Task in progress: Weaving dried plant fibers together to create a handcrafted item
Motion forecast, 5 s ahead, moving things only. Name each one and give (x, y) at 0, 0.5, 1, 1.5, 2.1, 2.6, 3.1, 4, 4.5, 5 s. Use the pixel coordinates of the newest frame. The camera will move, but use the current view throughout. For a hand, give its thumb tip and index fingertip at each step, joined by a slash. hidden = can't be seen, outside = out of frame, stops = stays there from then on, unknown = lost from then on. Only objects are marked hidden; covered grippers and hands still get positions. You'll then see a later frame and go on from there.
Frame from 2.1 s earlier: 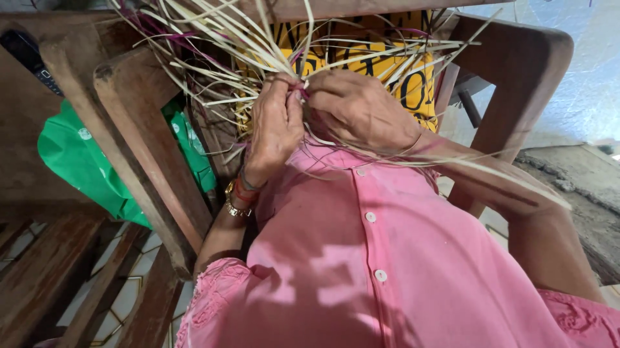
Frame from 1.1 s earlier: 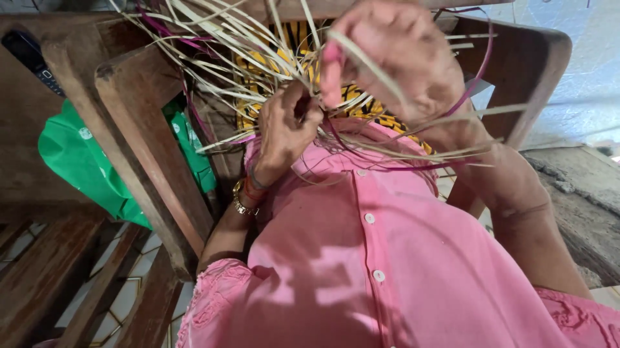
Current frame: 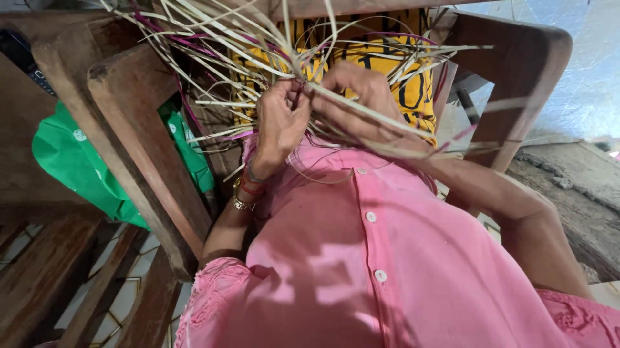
woven palm fiber piece with loose cream and magenta strands: (304, 87) (311, 100) (297, 89) (310, 96) (311, 91) (319, 92) (312, 91) (307, 90) (310, 97) (323, 98)
left hand: (306, 97)/(310, 95) (309, 98)/(307, 102) (291, 98)/(297, 94) (305, 95)/(311, 97) (308, 101)/(307, 94) (318, 97)/(317, 101) (311, 92)/(312, 102) (301, 98)/(301, 99) (305, 98)/(307, 105) (320, 96)/(322, 99)
right hand: (315, 99)/(320, 101) (293, 158)/(299, 159) (306, 100)/(299, 87) (329, 104)/(318, 105) (320, 97)/(327, 110) (386, 74)/(369, 81) (320, 87)/(316, 84) (323, 98)/(306, 86) (329, 107)/(325, 107) (331, 129)/(331, 125)

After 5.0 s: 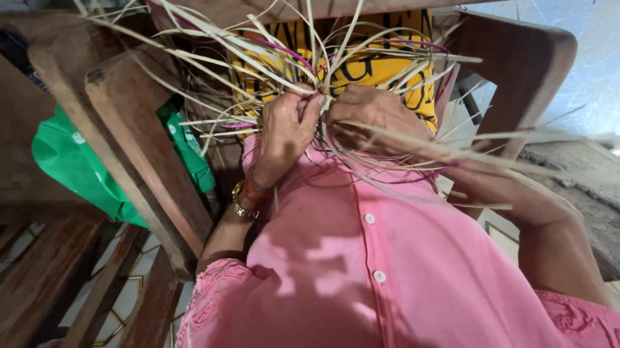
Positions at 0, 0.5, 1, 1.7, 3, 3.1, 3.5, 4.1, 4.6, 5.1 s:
woven palm fiber piece with loose cream and magenta strands: (322, 101) (318, 102) (305, 94) (311, 97) (307, 100) (310, 99) (344, 81) (299, 51) (289, 59) (265, 70)
left hand: (318, 98)/(320, 101) (318, 101)/(309, 114) (299, 82)/(295, 92) (308, 128)/(308, 47) (297, 111)/(296, 65) (294, 122)/(299, 63) (238, 92)/(249, 50) (158, 82)/outside (280, 72)/(281, 65) (251, 90)/(250, 67)
right hand: (329, 132)/(330, 128) (331, 109)/(327, 45) (310, 127)/(303, 74) (324, 95)/(310, 65) (317, 153)/(300, 60) (321, 149)/(304, 69) (387, 106)/(353, 47) (327, 75)/(316, 23) (293, 96)/(300, 48) (297, 130)/(274, 103)

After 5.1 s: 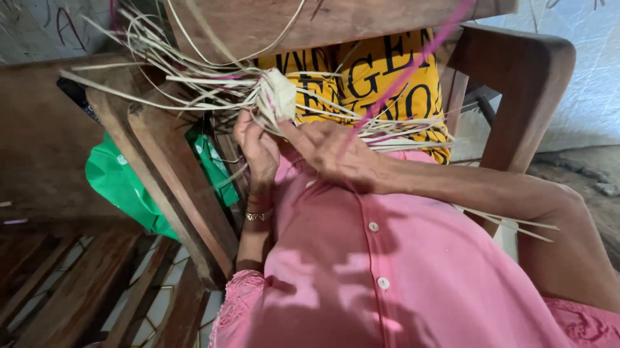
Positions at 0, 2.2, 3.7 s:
left hand: (265, 114)/(264, 94) (269, 105)/(277, 96) (282, 112)/(282, 113)
right hand: (306, 148)/(284, 125) (322, 143)/(327, 139) (298, 102)/(291, 92)

